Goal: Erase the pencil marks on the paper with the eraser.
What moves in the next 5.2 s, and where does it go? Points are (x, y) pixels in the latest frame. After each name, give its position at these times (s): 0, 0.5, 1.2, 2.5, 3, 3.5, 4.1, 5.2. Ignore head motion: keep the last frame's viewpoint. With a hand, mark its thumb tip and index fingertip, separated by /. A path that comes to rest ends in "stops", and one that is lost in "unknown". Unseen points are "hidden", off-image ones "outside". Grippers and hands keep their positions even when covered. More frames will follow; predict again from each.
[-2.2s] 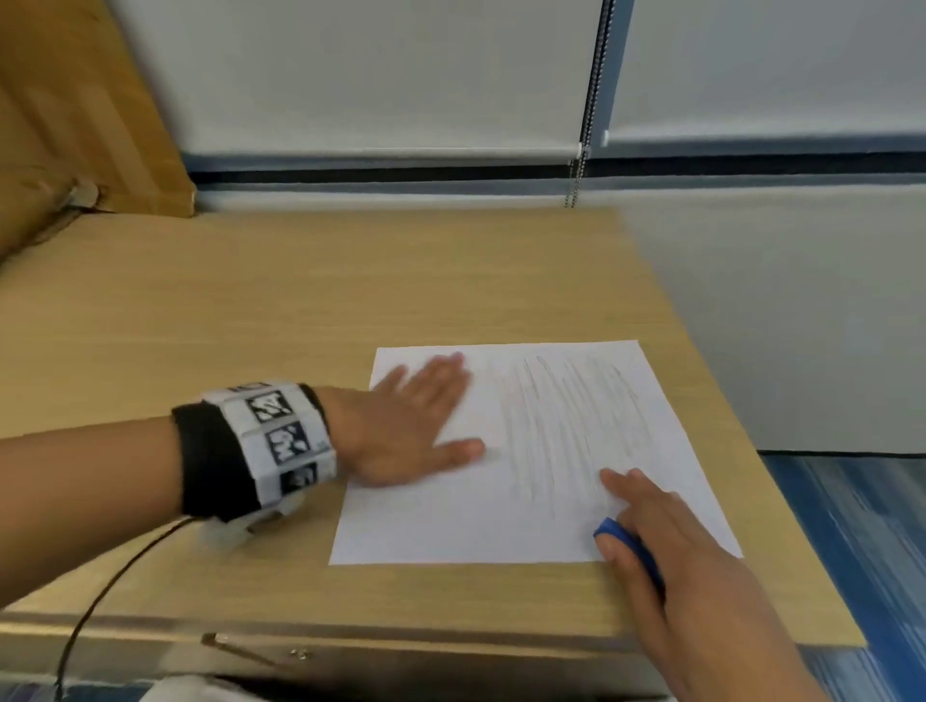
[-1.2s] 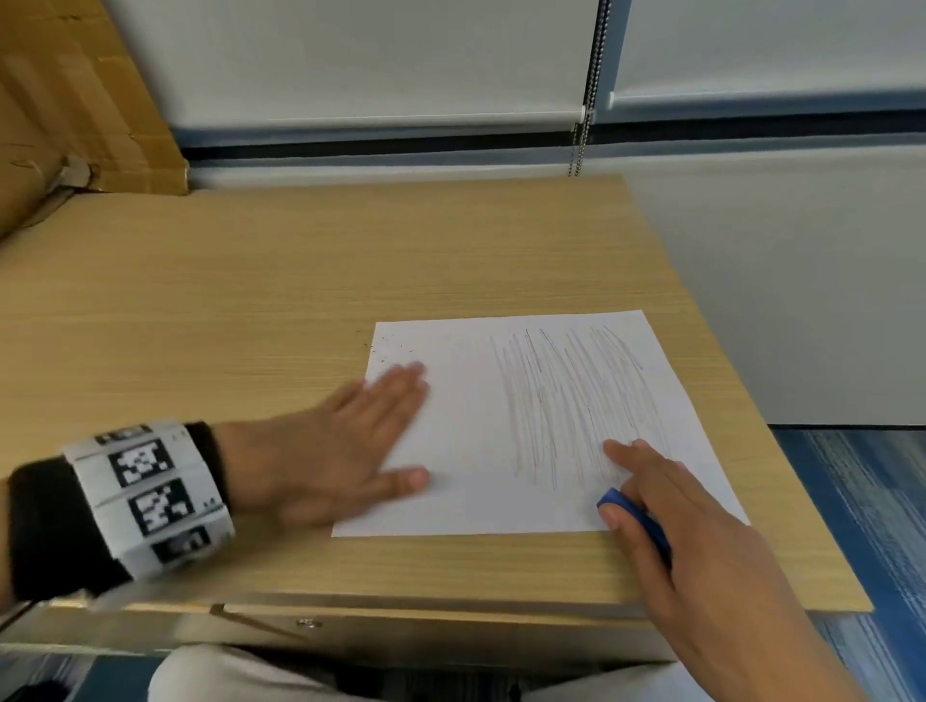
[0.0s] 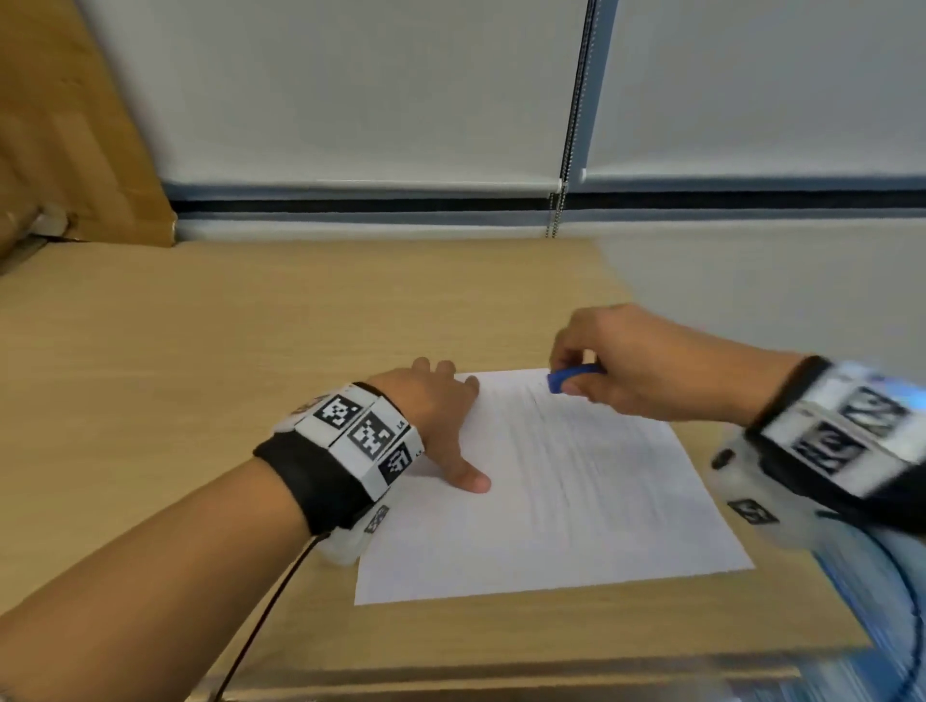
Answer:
blue eraser: (573, 376) (507, 394) (507, 408) (513, 387) (518, 415) (519, 442) (522, 470) (517, 414)
left hand: (480, 491)/(467, 385) (477, 491)/(472, 379) (477, 495)/(473, 376) (478, 494)/(485, 375) stops
right hand: (560, 379)/(557, 377) (498, 397)/(500, 395) (505, 414)/(502, 405) (512, 395)/(510, 389) (517, 427)/(518, 417) (516, 446)/(514, 439) (521, 474)/(519, 466) (512, 425)/(514, 419)

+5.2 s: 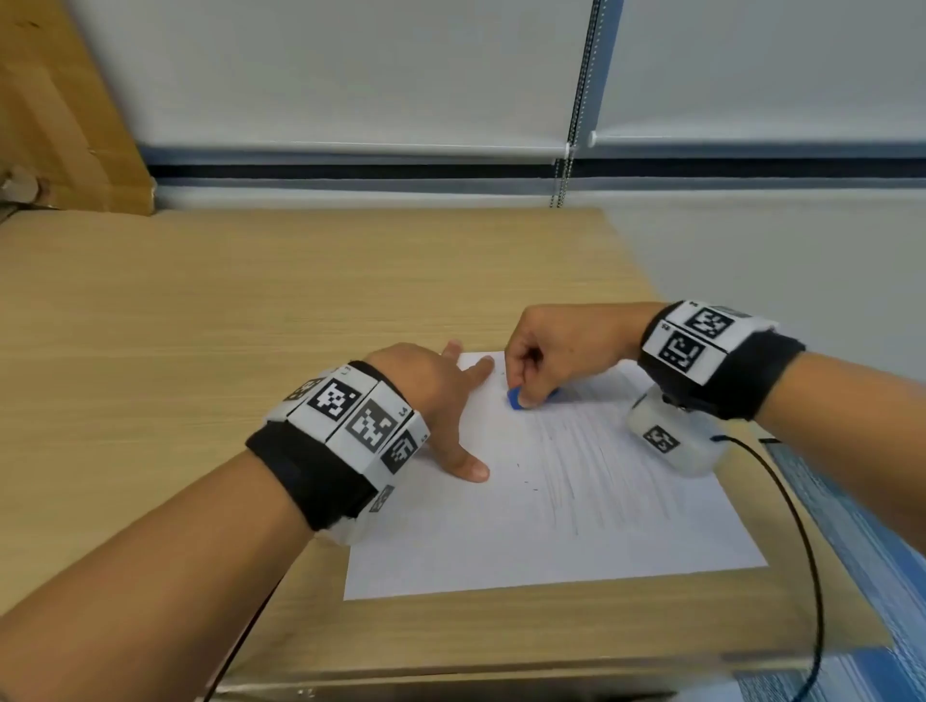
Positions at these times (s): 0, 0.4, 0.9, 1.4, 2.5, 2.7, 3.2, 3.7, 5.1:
blue eraser: (521, 397) (516, 382) (526, 399) (530, 362) (527, 353) (537, 354) (545, 347) (524, 370) (535, 394)
left hand: (477, 481)/(487, 355) (479, 479)/(488, 352) (477, 481)/(490, 355) (477, 481)/(490, 355) (478, 483)/(489, 356) (477, 484)/(489, 356) (478, 472)/(520, 344) (472, 481)/(525, 351) (473, 479)/(524, 343)
right hand: (516, 408)/(518, 402) (515, 391)/(517, 385) (524, 406)/(526, 398) (528, 364)/(540, 361) (516, 357)/(546, 362) (526, 361)/(554, 364) (535, 349)/(557, 352) (519, 372)/(536, 372) (527, 396)/(558, 406)

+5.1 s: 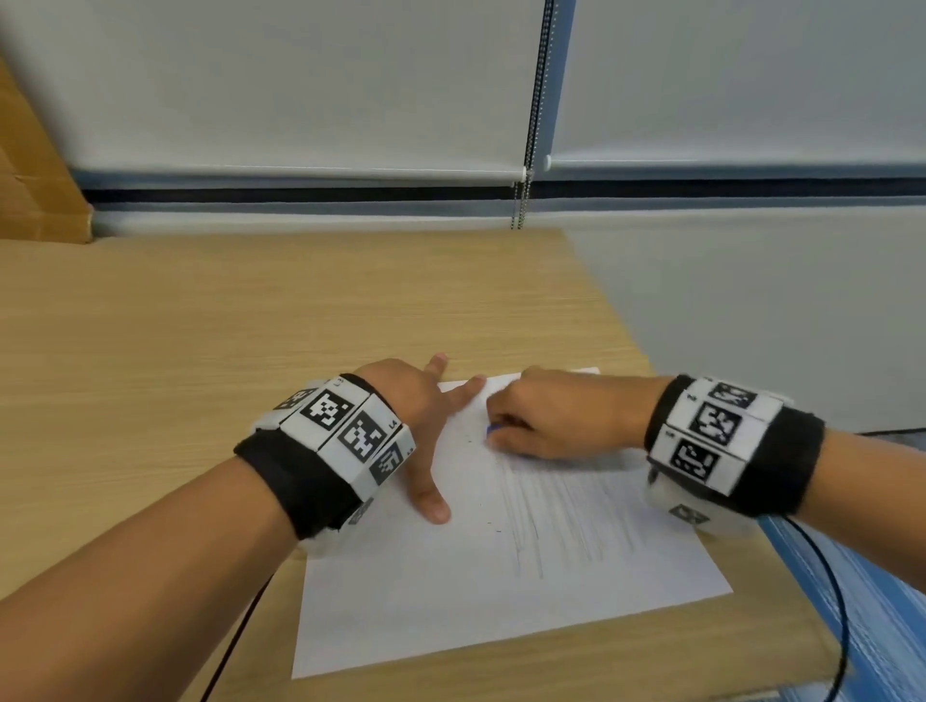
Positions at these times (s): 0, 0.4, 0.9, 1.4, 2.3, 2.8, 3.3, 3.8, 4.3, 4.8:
blue eraser: (496, 427) (499, 430) (503, 458) (505, 386) (498, 444) (512, 435) (518, 504) (532, 482) (509, 464) (507, 465)
left hand: (433, 522)/(484, 372) (433, 523)/(484, 372) (429, 523)/(484, 373) (433, 523)/(484, 372) (431, 521)/(483, 373) (430, 521)/(481, 374) (431, 522)/(483, 374) (430, 529)/(481, 383) (455, 577)/(483, 415) (450, 585)/(480, 415)
right hand: (487, 430)/(519, 438) (491, 433)/(523, 441) (487, 460)/(516, 465) (496, 389)/(524, 395) (489, 453)/(516, 455) (502, 441)/(532, 443) (507, 504)/(541, 500) (521, 484)/(559, 486) (497, 471)/(527, 474) (497, 465)/(518, 461)

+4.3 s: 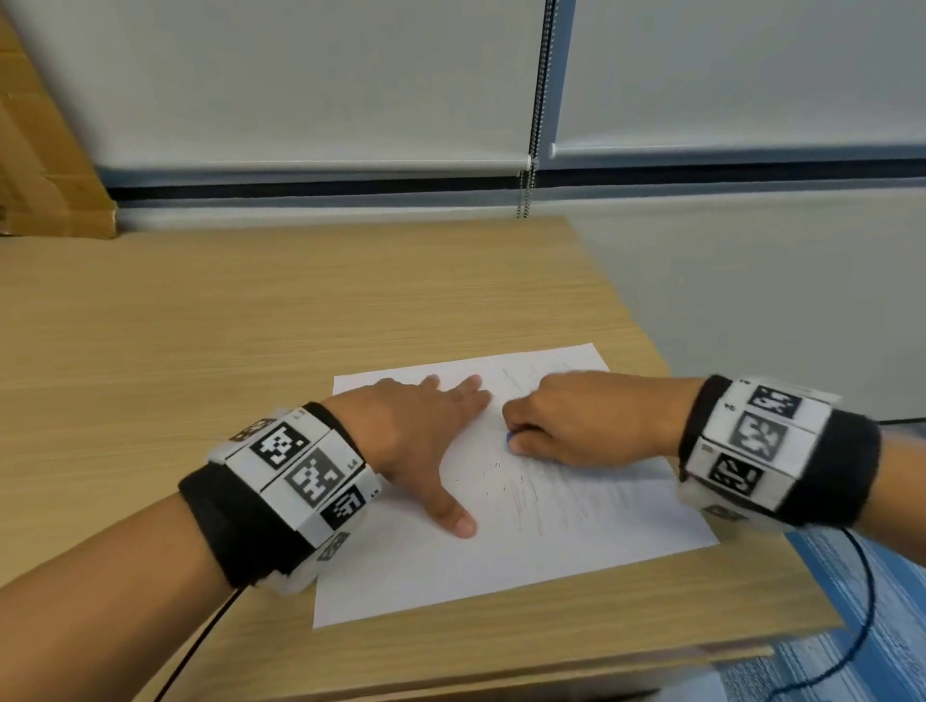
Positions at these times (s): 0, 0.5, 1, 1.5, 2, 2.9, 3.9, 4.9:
blue eraser: (514, 436) (512, 436) (509, 479) (511, 470) (520, 513) (532, 481) (526, 487) (511, 458)
left hand: (463, 539)/(489, 392) (458, 546)/(487, 392) (453, 545)/(496, 395) (453, 545)/(498, 396) (453, 545)/(499, 396) (492, 563)/(500, 399) stops
right hand: (503, 442)/(531, 445) (502, 436)/(522, 433) (500, 483)/(514, 477) (500, 474)/(523, 470) (507, 509)/(532, 505) (520, 487)/(554, 479) (517, 489)/(544, 483) (503, 461)/(524, 456)

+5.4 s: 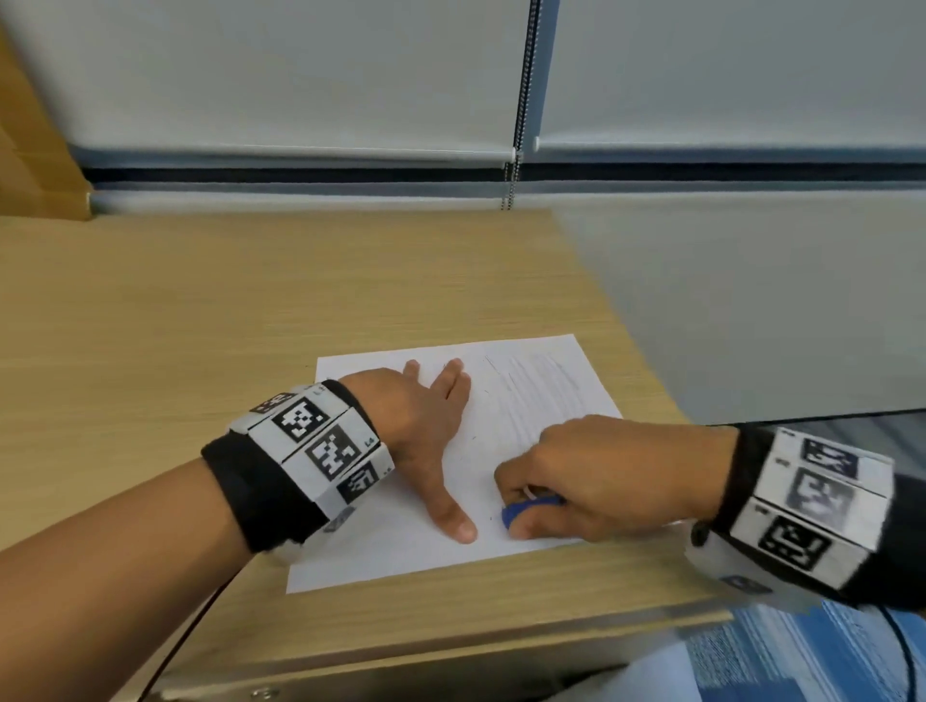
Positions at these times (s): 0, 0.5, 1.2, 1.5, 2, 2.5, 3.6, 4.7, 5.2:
blue eraser: (528, 507) (614, 517) (633, 523) (643, 523) (655, 516) (659, 513) (658, 512) (654, 514) (649, 515)
left hand: (467, 542)/(462, 375) (463, 537)/(464, 379) (532, 580)/(550, 460) (458, 435)/(424, 358) (490, 451)/(460, 374) (549, 432)/(529, 362) (623, 663)/(626, 501) (509, 454)/(485, 373) (466, 440)/(432, 357)
right hand: (503, 519)/(520, 504) (606, 517)/(593, 516) (629, 506)/(599, 519) (636, 514)/(596, 477) (668, 541)/(613, 452) (681, 548)/(624, 441) (660, 523)/(607, 484) (653, 527)/(602, 481) (639, 512)/(607, 503)

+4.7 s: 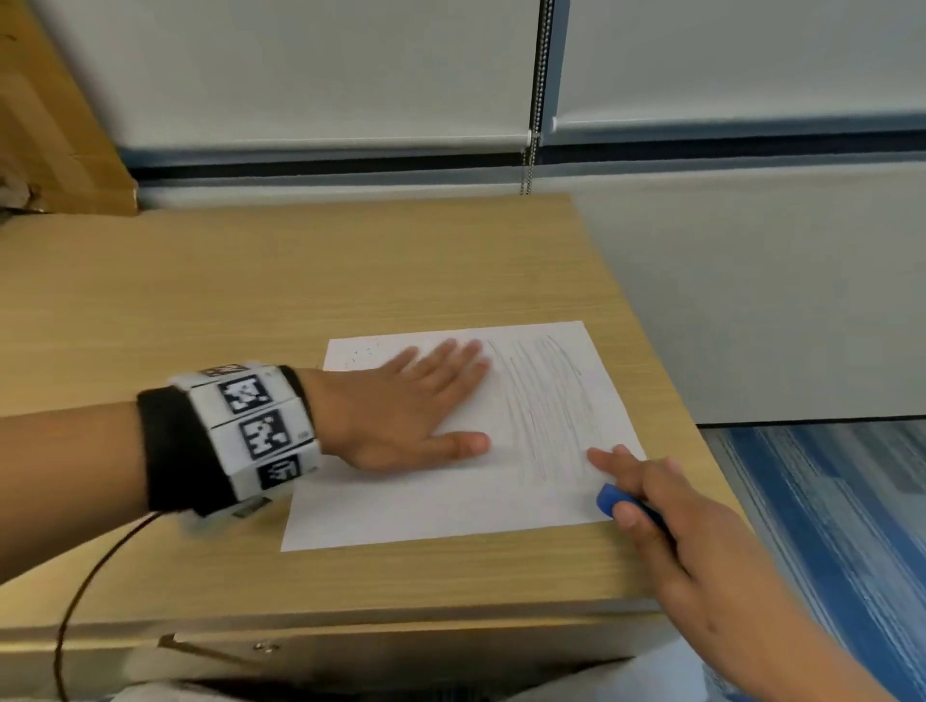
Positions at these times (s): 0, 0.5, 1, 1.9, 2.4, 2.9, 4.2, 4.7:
blue eraser: (627, 504) (624, 505) (606, 431) (499, 333) (489, 332) (493, 327) (508, 347) (508, 358)
left hand: (486, 438)/(477, 359) (447, 422)/(430, 342) (480, 426)/(459, 327) (477, 432)/(474, 320) stops
right hand: (621, 516)/(579, 468) (611, 501)/(584, 491) (577, 439)/(592, 447) (493, 341)/(485, 335) (490, 343)/(481, 342) (497, 335)/(486, 337) (481, 327)/(509, 340) (476, 343)/(501, 354)

